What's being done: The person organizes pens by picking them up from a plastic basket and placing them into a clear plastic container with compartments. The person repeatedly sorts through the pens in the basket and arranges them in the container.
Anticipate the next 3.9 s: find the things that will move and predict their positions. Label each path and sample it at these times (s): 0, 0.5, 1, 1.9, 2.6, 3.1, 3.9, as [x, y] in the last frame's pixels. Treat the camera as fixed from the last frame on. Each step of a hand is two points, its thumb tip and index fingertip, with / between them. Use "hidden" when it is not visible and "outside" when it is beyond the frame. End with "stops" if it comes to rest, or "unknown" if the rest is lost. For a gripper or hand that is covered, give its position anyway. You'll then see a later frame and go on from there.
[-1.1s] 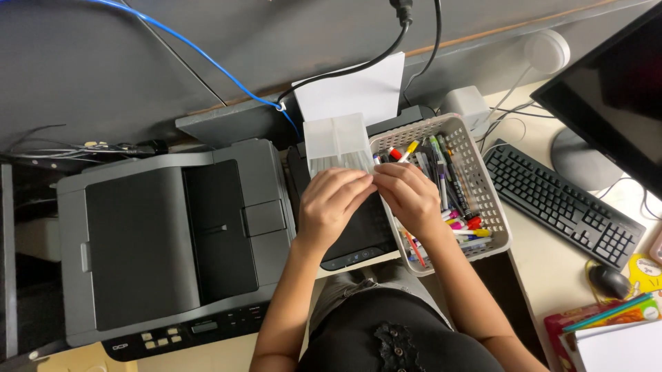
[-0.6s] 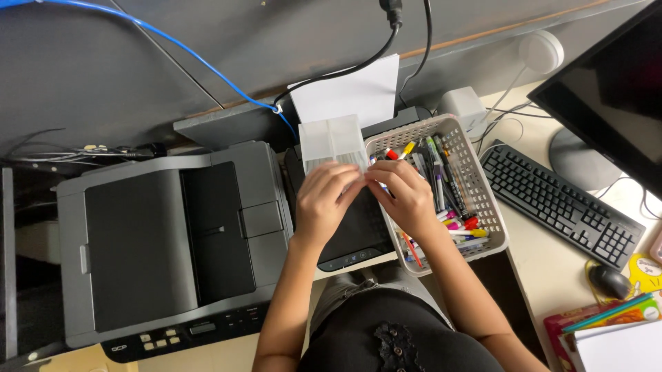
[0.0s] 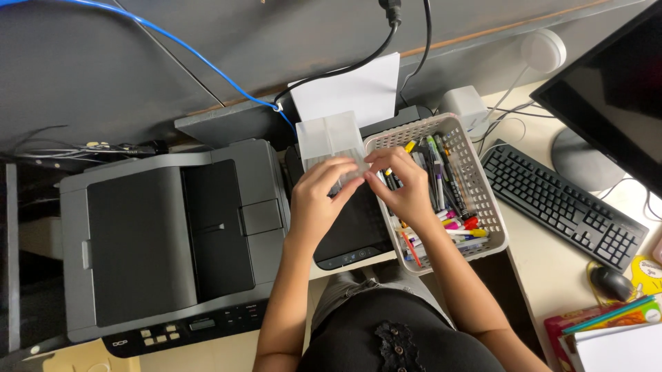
white marker pen: hidden hidden hidden [416, 161] [416, 158] [436, 194] [295, 192]
left hand: [359, 179]/[351, 164] [363, 181]/[361, 162] [430, 203]/[435, 191] [419, 167]/[415, 153] [422, 162]/[415, 146] [428, 201]/[430, 182] [295, 212]/[284, 213]
right hand: [368, 175]/[374, 170] [368, 175]/[372, 167] [414, 185]/[411, 171] [456, 185]/[444, 164] [464, 177]/[462, 168] [446, 199]/[449, 188] [334, 206]/[332, 204]

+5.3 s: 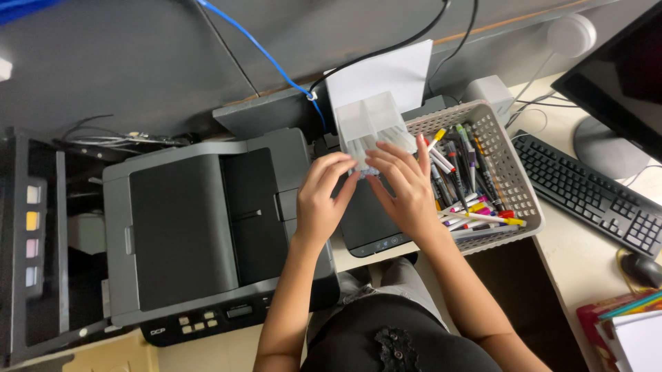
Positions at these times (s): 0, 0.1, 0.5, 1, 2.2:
left hand: [357, 175]/[353, 162] [361, 178]/[356, 165] [399, 202]/[395, 185] [446, 224]/[419, 202] [447, 268]/[415, 218]
right hand: [371, 177]/[370, 160] [375, 183]/[374, 166] [407, 211]/[415, 172] [494, 220]/[510, 171] [521, 256]/[551, 208]

